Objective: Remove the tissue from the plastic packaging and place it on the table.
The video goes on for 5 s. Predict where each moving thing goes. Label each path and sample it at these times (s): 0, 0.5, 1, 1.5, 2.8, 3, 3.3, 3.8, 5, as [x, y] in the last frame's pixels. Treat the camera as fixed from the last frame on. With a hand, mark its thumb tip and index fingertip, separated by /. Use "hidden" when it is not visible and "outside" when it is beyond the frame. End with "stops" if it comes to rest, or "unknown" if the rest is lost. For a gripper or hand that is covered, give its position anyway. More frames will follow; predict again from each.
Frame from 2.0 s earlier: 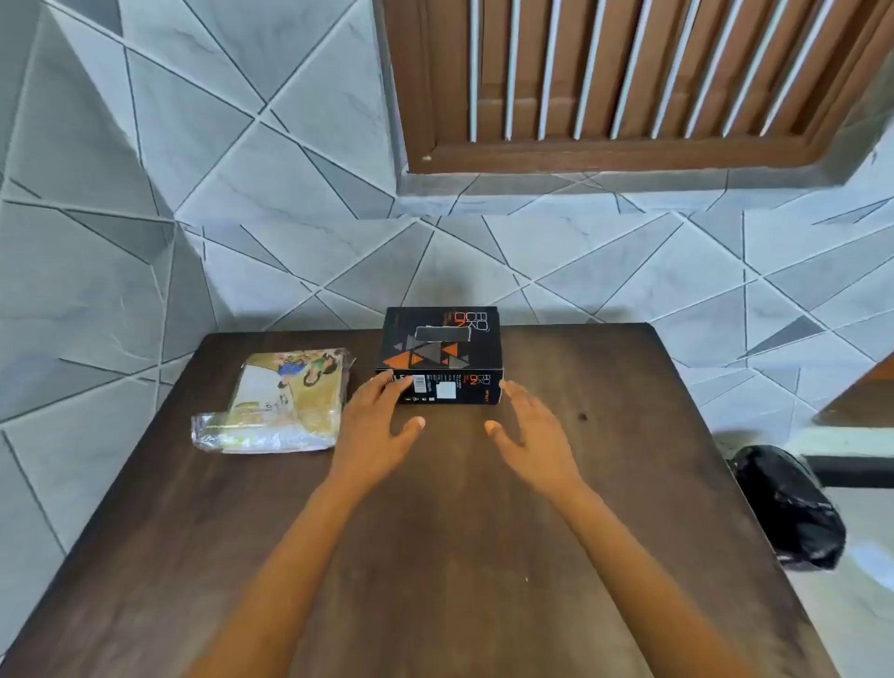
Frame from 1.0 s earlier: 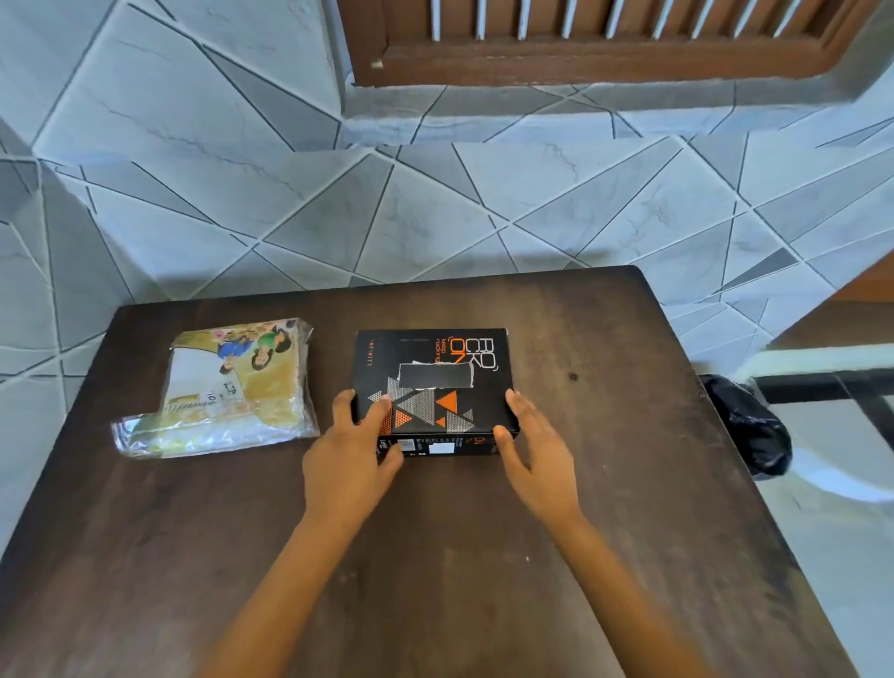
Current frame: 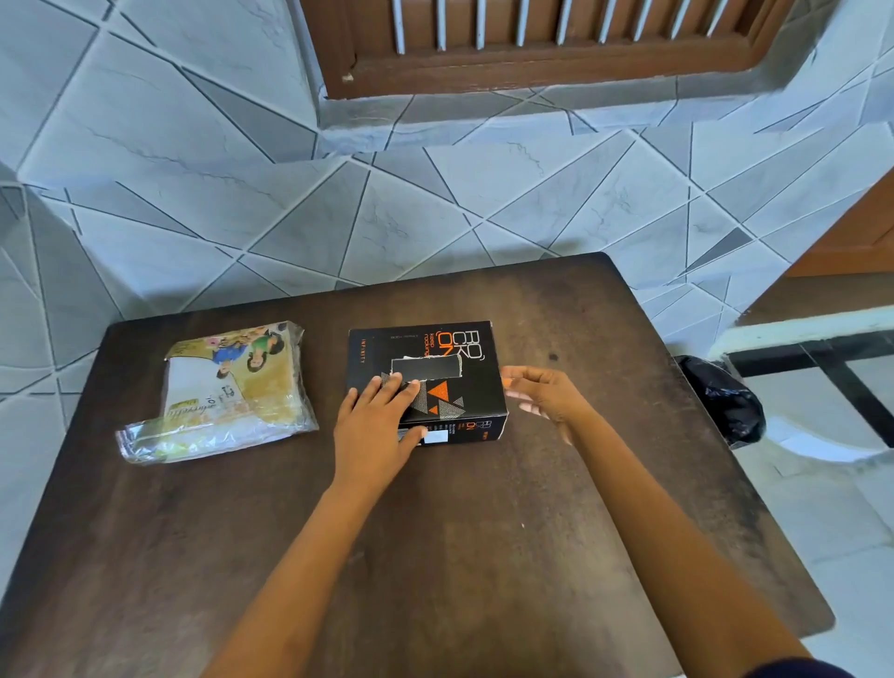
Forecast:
black cardboard box with orange print: [426, 380] [427, 382] [427, 380] [427, 379] [427, 376] [433, 362] stops
clear and yellow plastic packaging: [228, 393] [228, 393] [228, 393] [228, 393] [228, 393] [228, 393] [228, 393] [233, 393] [384, 568]
stack of white tissues with orange border: [232, 390] [232, 390] [232, 390] [232, 390] [232, 390] [232, 390] [232, 390] [234, 395] [381, 569]
left hand: [422, 419]/[414, 375] [423, 417]/[414, 373] [423, 418]/[414, 373] [424, 419]/[413, 373] [426, 414]/[413, 370] [430, 396]/[419, 354] [397, 390]/[389, 354] [174, 461]/[154, 433] [368, 657]/[364, 639]
right hand: [501, 382]/[495, 377] [499, 381]/[494, 371] [499, 369]/[495, 366] [497, 371]/[496, 361] [553, 398]/[558, 360] [527, 364]/[534, 333] [474, 381]/[470, 354] [277, 439]/[283, 384] [470, 580]/[464, 516]

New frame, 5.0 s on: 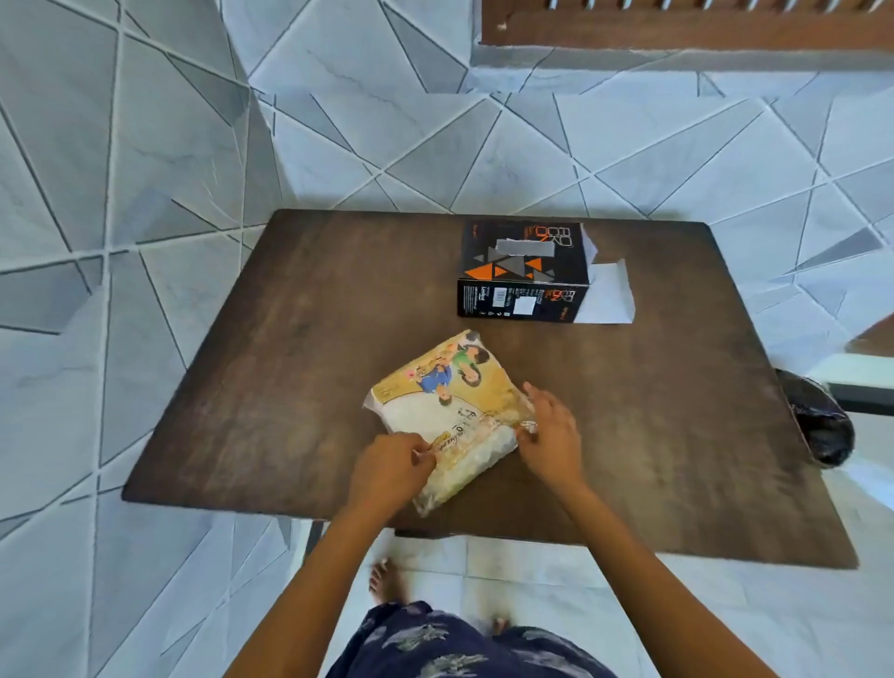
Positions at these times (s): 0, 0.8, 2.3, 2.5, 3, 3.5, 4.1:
clear and yellow plastic packaging: [450, 415] [487, 425] [488, 422] [490, 422] [505, 419] stops
stack of white tissues with orange border: [447, 417] [484, 431] [483, 427] stops
left hand: [434, 448]/[430, 444] [465, 449]/[457, 429] [468, 440]/[469, 402] [490, 439]/[484, 389] stops
right hand: [519, 431]/[524, 386] [533, 441]/[527, 403] [561, 396]/[554, 393] [537, 398]/[554, 374] [587, 418]/[605, 410] [591, 439]/[597, 435] [600, 431]/[591, 426]

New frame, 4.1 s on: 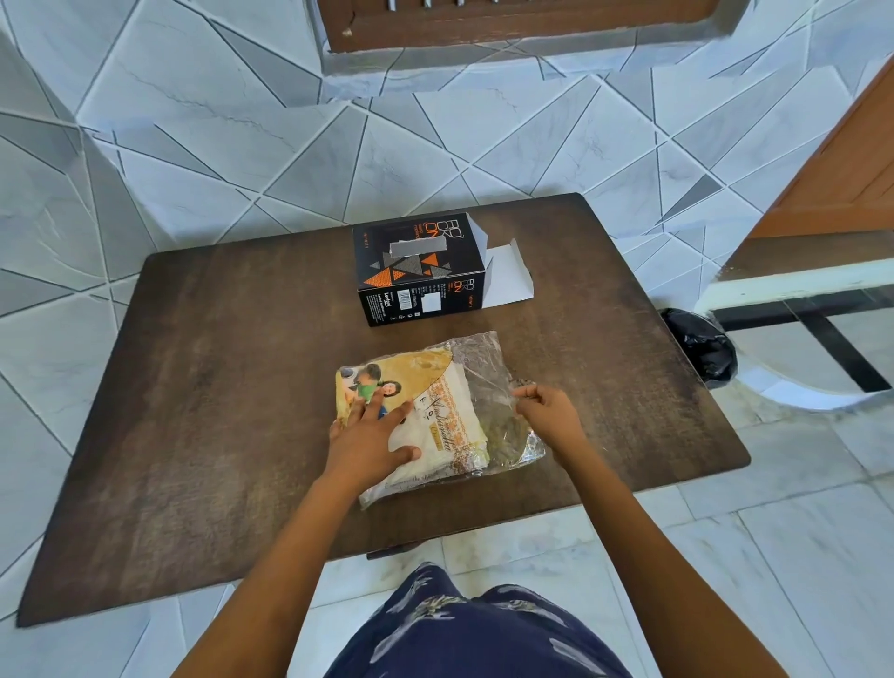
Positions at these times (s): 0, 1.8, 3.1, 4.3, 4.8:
clear and yellow plastic packaging: [432, 417] [433, 415] [429, 420] [203, 404] [220, 361]
stack of white tissues with orange border: [413, 422] [416, 420] [419, 421] [412, 385] [403, 399]
left hand: [419, 444]/[409, 395] [376, 420]/[364, 389] [351, 433]/[356, 431] [155, 446]/[132, 487] [254, 410]/[255, 415]
right hand: [520, 404]/[511, 401] [508, 397]/[492, 397] [439, 402]/[446, 403] [429, 374]/[436, 368] [421, 389]/[429, 386]

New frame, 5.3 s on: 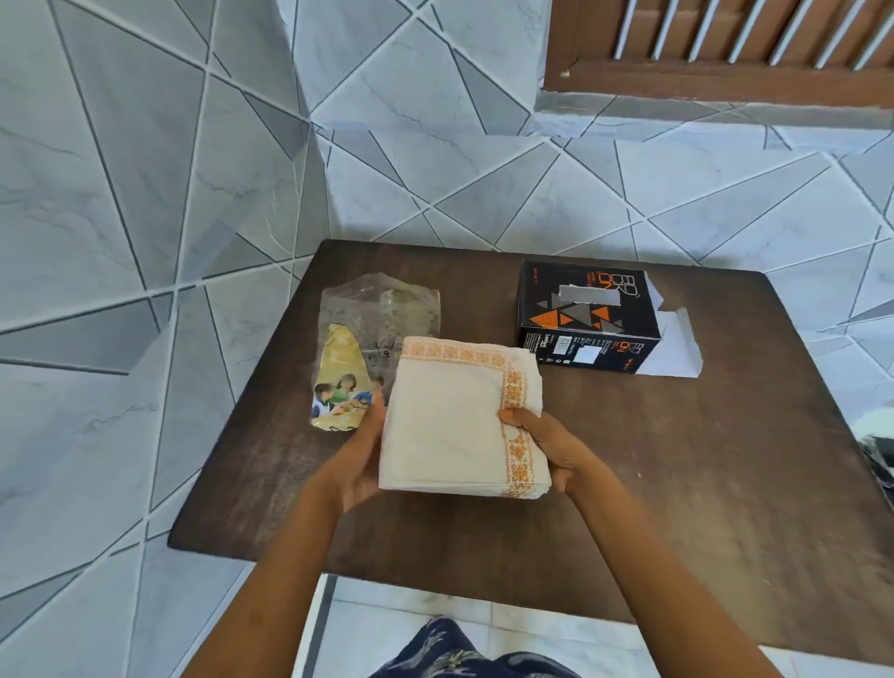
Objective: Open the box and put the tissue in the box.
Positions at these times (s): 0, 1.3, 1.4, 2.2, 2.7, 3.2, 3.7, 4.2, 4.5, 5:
black cardboard box with orange print: [588, 316] [588, 316] [588, 312] [599, 355] [599, 349] [610, 366] [640, 376] [643, 364] [639, 367] [629, 347]
stack of white tissues with orange border: [462, 417] [424, 455] stops
left hand: [388, 398]/[423, 409] [540, 333]/[541, 330] [553, 326]/[543, 309] [593, 339]/[576, 313] [602, 401]/[580, 338] [562, 320]/[553, 306] [572, 318]/[580, 314] [610, 351]/[592, 305] [607, 368]/[584, 287] [593, 340]/[585, 292]
right hand: [492, 417]/[480, 411] [671, 357]/[668, 355] [671, 338]/[680, 331] [641, 416]/[627, 400] [656, 386]/[665, 365] [697, 332]/[702, 337] [745, 342]/[745, 334] [697, 376]/[709, 328] [678, 388]/[706, 326] [663, 360]/[694, 321]

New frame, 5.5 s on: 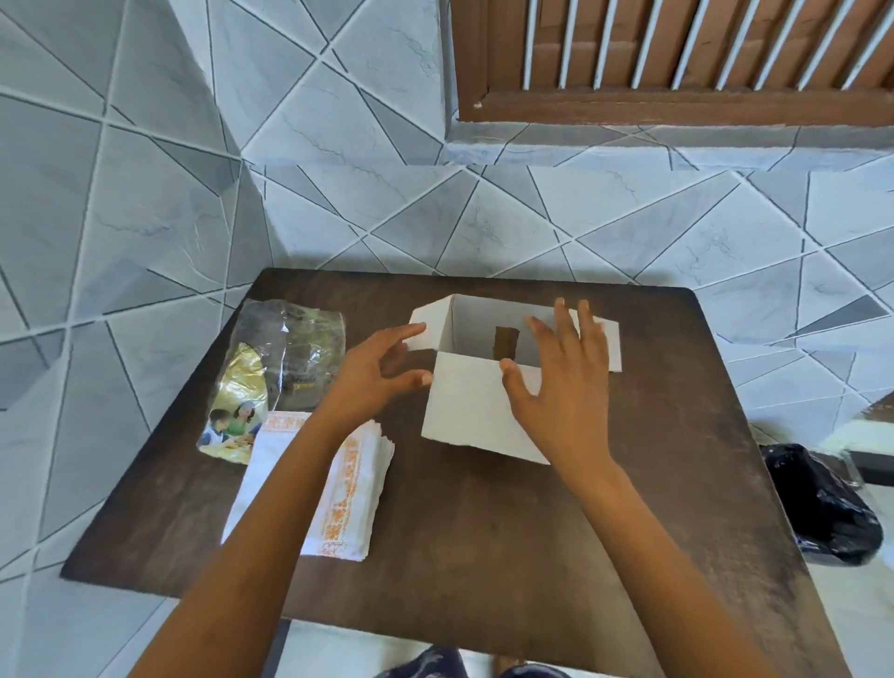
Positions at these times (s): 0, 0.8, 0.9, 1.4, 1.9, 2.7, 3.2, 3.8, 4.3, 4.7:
stack of white tissues with orange border: [314, 484] [294, 487] [294, 488] [264, 454] [323, 260] [511, 266] [493, 272] [479, 280] [475, 296] [479, 306]
left hand: [433, 369]/[424, 325] [266, 462]/[269, 477] [270, 461]/[271, 475] [234, 439]/[256, 425] [302, 235]/[310, 212] [479, 300]/[477, 254] [453, 337]/[461, 280] [445, 321]/[449, 286] [448, 324]/[453, 286] [450, 335]/[459, 301]
right hand: [502, 357]/[527, 316] [350, 460]/[357, 474] [345, 461]/[355, 474] [318, 430]/[337, 411] [390, 277]/[417, 230] [549, 294]/[560, 244] [538, 285]/[548, 254] [515, 300]/[536, 252] [527, 281]/[535, 254] [523, 299]/[532, 278]

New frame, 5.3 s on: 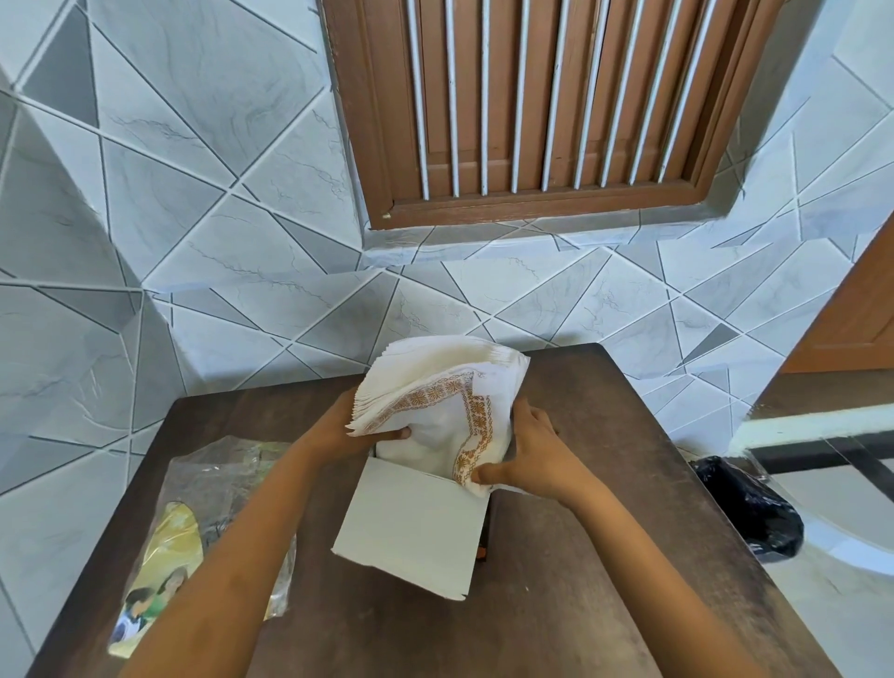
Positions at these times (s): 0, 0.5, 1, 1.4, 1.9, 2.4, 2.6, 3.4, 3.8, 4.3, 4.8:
stack of white tissues with orange border: [440, 410] [437, 410] [436, 420] [440, 412] [442, 435] [445, 451] [446, 455] [454, 448] [452, 464] [446, 452] [440, 441]
left hand: [409, 434]/[407, 393] [411, 443]/[407, 410] [406, 470]/[413, 421] [402, 454]/[422, 380] [393, 444]/[411, 410] [401, 461]/[403, 446] [410, 473]/[426, 438] [416, 469]/[424, 435] [413, 467]/[437, 429] [419, 461]/[412, 451] [432, 463]/[440, 417]
right hand: [472, 472]/[492, 410] [481, 454]/[490, 417] [490, 442]/[482, 416] [455, 454]/[461, 401] [479, 451]/[466, 427] [486, 460]/[474, 443] [490, 453]/[478, 441] [476, 486]/[473, 389] [477, 482]/[475, 469] [479, 443]/[458, 421] [458, 447]/[442, 410]

